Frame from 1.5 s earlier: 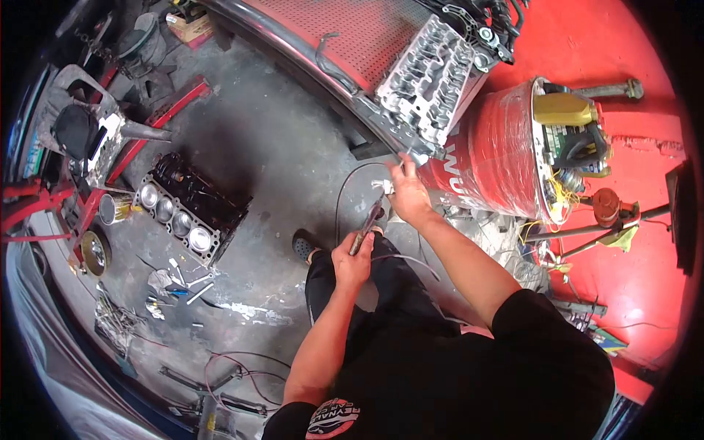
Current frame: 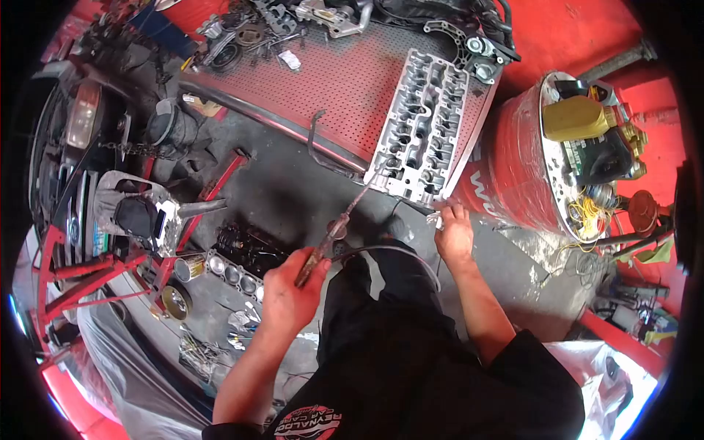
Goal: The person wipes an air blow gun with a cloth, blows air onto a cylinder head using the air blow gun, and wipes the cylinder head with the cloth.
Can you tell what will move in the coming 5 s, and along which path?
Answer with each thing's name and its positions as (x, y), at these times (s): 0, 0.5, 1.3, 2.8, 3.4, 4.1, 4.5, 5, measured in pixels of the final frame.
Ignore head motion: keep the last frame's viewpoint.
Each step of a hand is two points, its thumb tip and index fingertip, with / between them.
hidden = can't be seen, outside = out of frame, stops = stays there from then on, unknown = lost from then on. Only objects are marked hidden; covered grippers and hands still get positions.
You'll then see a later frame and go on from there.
metal air blow gun: (333, 232) (376, 187) (255, 115) (358, 71) (358, 68) (333, 56) stops
white cloth: (435, 219) (422, 211) (381, 131) (402, 142) (392, 132) (335, 71) (405, 76) (404, 83)
aluminum cylinder head: (421, 128) (421, 128) (425, 121) (424, 113) (415, 100) (367, 50) (405, 90) (411, 88)
left hand: (328, 263)/(316, 252) (363, 209)/(349, 207) (249, 139)/(256, 146) (345, 64)/(340, 73) (346, 62)/(344, 70) (335, 65)/(343, 72) (402, 88)/(405, 83) (397, 87)/(400, 94)
right hand: (442, 228)/(440, 206) (428, 211)/(423, 191) (375, 140)/(397, 116) (394, 144)/(415, 131) (387, 136)/(402, 120) (330, 86)/(344, 65) (428, 46)/(442, 46) (423, 59)/(432, 61)

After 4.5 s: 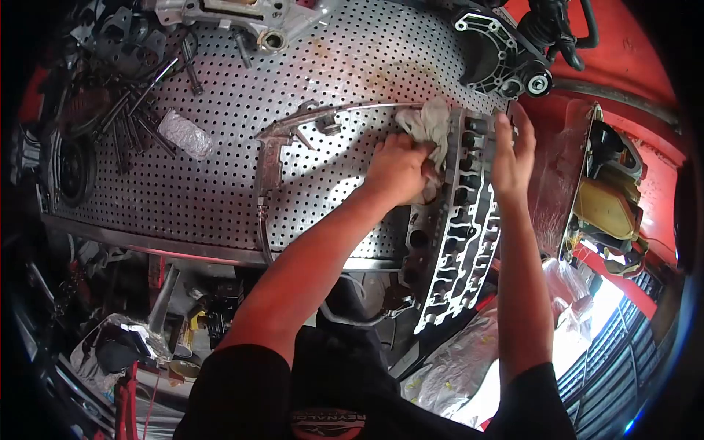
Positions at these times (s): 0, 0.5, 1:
white cloth: (427, 130) (424, 142) (412, 143)
aluminum cylinder head: (460, 214) (464, 203) (457, 200)
left hand: (428, 164)/(427, 145) (421, 164)/(418, 164) (420, 166)/(438, 156)
right hand: (502, 116)/(513, 104) (469, 111)/(478, 110) (473, 113)/(479, 109)

